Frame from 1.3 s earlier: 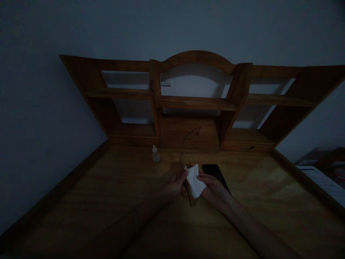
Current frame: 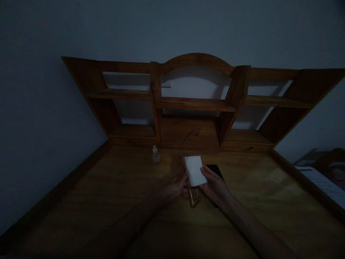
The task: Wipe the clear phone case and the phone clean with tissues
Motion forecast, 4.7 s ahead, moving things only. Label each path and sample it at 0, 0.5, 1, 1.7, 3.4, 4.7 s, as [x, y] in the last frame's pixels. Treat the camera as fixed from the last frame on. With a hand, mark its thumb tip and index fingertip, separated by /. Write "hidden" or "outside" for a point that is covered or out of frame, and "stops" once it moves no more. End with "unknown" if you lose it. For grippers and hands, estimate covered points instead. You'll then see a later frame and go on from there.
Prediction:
clear phone case: [191, 181] [191, 182] [188, 178] [184, 176] [188, 177] [182, 175]
white tissue: [195, 170] [194, 176] [193, 179] [193, 184] [195, 181] [211, 162]
left hand: [188, 171]/[194, 169] [187, 174]/[191, 172] [182, 167]/[191, 168] [176, 161]/[187, 163] [181, 163]/[193, 170] [182, 165]/[184, 168]
right hand: [201, 169]/[197, 163] [199, 174]/[194, 170] unknown

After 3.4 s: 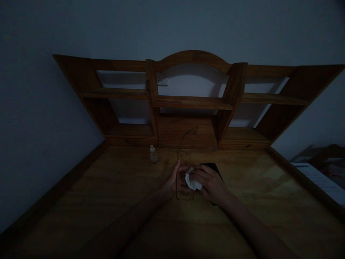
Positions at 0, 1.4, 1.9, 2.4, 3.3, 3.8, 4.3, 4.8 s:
white tissue: [193, 180] [209, 160] [205, 160] [198, 162] [189, 171] [185, 180] [193, 187] [191, 169]
left hand: [179, 162]/[191, 169] [180, 164]/[182, 167] [188, 176]/[189, 163] [188, 178]/[189, 159] [177, 160]/[191, 160] [176, 159]/[187, 157] [182, 165]/[188, 159] [182, 166]/[188, 159]
right hand: [199, 185]/[187, 179] [209, 163]/[205, 163] [207, 164]/[202, 161] [199, 172]/[196, 157] [188, 185]/[184, 166] [188, 192]/[179, 188] [193, 187]/[190, 196] [192, 179]/[185, 168]

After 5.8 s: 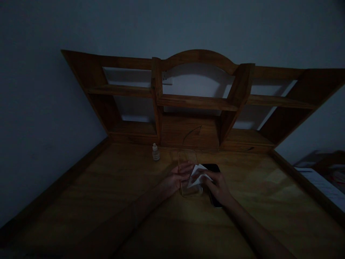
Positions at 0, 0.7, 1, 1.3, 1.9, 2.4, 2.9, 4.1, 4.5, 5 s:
clear phone case: [189, 173] [192, 176] [190, 174] [191, 175] [189, 177] [188, 180] [191, 181] [187, 176] [188, 179] [191, 183]
white tissue: [199, 176] [204, 161] [196, 162] [195, 165] [191, 171] [197, 167] [196, 162] [193, 184] [199, 181] [199, 163]
left hand: [190, 176]/[192, 163] [192, 189]/[198, 168] [186, 179]/[193, 164] [185, 166]/[192, 166] [183, 164]/[194, 169] [186, 165]/[195, 172] [189, 171]/[196, 172] [182, 163]/[193, 168] [185, 163]/[194, 172] [187, 166]/[197, 174]
right hand: [202, 177]/[195, 179] [211, 166]/[208, 154] [200, 174]/[192, 162] [196, 178]/[188, 164] [191, 185]/[182, 172] [202, 176]/[192, 169] [201, 173]/[194, 162] [204, 184]/[196, 197] [209, 179]/[202, 192] [203, 174]/[194, 167]

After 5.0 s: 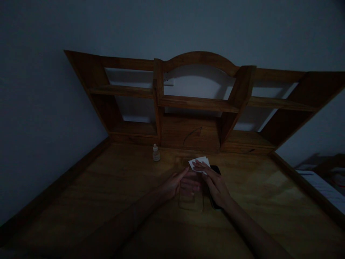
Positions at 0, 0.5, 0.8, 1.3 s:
clear phone case: [191, 184] [190, 179] stops
white tissue: [199, 165] [191, 175] [191, 182] [202, 188]
left hand: [188, 167]/[197, 175] [183, 163]/[192, 171] [182, 163]/[191, 168] [183, 163]/[195, 170]
right hand: [204, 175]/[194, 168] [196, 189]/[185, 184] [201, 191]/[191, 198] [207, 184]/[208, 199]

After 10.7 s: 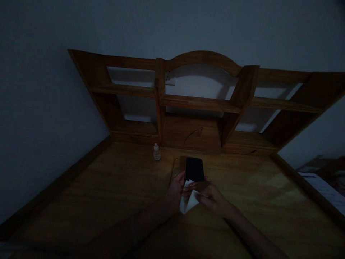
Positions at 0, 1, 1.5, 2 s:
white tissue: [189, 198] [188, 182] [187, 199] [195, 172]
right hand: [195, 195]/[191, 207] [193, 192]/[183, 182] [195, 205]/[181, 201] [198, 183]/[189, 170]

